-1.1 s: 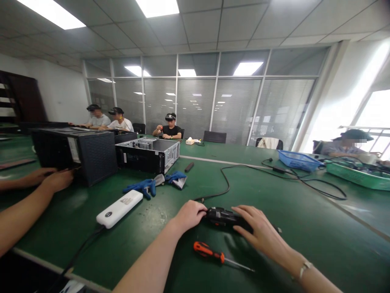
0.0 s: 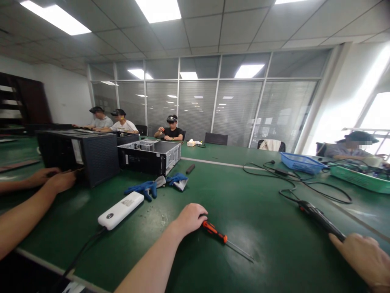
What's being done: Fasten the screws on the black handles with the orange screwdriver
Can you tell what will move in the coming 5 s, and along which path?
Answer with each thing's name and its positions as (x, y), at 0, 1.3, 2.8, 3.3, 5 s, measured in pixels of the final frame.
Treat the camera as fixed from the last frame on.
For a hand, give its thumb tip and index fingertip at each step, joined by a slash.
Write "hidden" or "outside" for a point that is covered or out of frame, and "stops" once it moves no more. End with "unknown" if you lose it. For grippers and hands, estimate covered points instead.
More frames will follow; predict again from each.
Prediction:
orange and black screwdriver: (224, 238) (227, 248) (225, 255) (224, 249) (224, 249)
black corded electric screwdriver: hidden (332, 227) (341, 238) (341, 238) (312, 225)
black handle cover: hidden (323, 218) (273, 211) (226, 214) (222, 234)
left hand: (206, 218)/(210, 216) (227, 260)/(222, 247) (227, 270)/(220, 253) (217, 225)/(215, 213) (205, 239)/(207, 224)

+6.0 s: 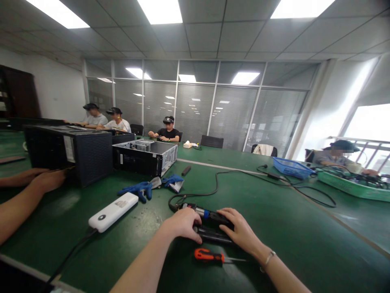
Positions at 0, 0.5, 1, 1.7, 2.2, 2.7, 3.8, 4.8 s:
orange and black screwdriver: (220, 258) (220, 258) (220, 258) (220, 258) (220, 258) (220, 258) (220, 258) (228, 216)
black corded electric screwdriver: (216, 218) (217, 216) (211, 217) (209, 213) (207, 214) (216, 218) (221, 222) (232, 228)
black handle cover: (213, 236) (214, 233) (212, 214) (208, 209) (202, 210) (211, 214) (212, 216) (217, 221)
left hand: (203, 245)/(201, 229) (199, 242)/(203, 229) (200, 218)/(208, 205) (196, 214)/(203, 200) (188, 215)/(195, 202) (194, 222)/(201, 203) (197, 225)/(200, 210) (207, 231)/(209, 215)
right hand: (223, 226)/(217, 214) (222, 245)/(218, 233) (225, 221)/(220, 211) (221, 218)/(217, 207) (215, 218)/(210, 208) (224, 221)/(218, 211) (222, 227)/(220, 213) (226, 223)/(226, 205)

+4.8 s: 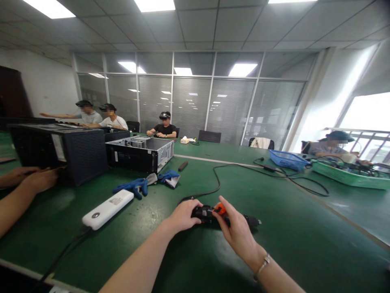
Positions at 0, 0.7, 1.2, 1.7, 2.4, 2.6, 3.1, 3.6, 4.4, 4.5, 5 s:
orange and black screwdriver: (218, 210) (214, 209) (214, 214) (215, 214) (213, 214) (214, 213) (215, 212) (218, 209) (223, 202) (225, 201) (227, 199)
right hand: (219, 216)/(219, 199) (218, 216)/(214, 199) (216, 218)/(213, 202) (215, 218)/(212, 206) (215, 221)/(212, 206) (217, 218)/(213, 204) (217, 219)/(214, 204) (224, 214)/(229, 199) (227, 202)/(238, 186) (229, 202)/(240, 186) (231, 201)/(244, 187)

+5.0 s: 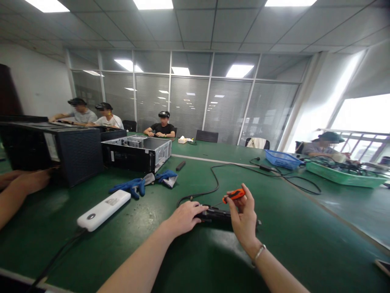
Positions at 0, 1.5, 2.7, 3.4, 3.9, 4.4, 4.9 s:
orange and black screwdriver: (225, 199) (220, 190) (220, 190) (219, 191) (221, 190) (219, 191) (218, 192)
right hand: (229, 201)/(242, 186) (220, 190)/(226, 175) (221, 190)/(227, 175) (220, 191)/(226, 175) (221, 189)/(226, 176) (219, 191)/(222, 176) (219, 192)/(223, 176)

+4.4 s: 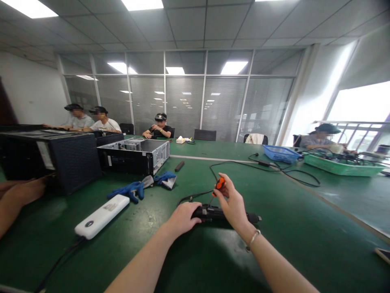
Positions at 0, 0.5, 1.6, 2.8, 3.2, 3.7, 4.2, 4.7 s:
orange and black screwdriver: (216, 190) (215, 191) (213, 193) (196, 201) (193, 197) stops
left hand: (200, 223)/(202, 207) (200, 223)/(203, 207) (199, 218)/(203, 206) (196, 219)/(193, 213) (194, 215)/(193, 213) stops
right hand: (216, 190)/(219, 175) (216, 191)/(220, 175) (214, 195)/(217, 177) (199, 205)/(197, 190) (196, 203)/(192, 185) (195, 204)/(191, 189) stops

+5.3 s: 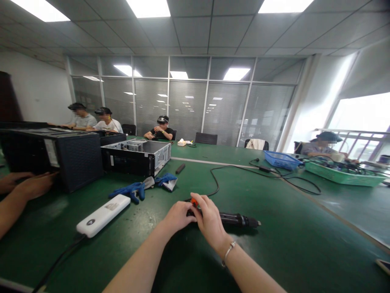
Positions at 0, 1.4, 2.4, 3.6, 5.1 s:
orange and black screwdriver: (194, 203) (191, 204) (193, 209) (216, 260) (219, 261)
right hand: (195, 207)/(190, 194) (195, 210)/(188, 195) (194, 212)/(189, 198) (216, 256)/(206, 243) unknown

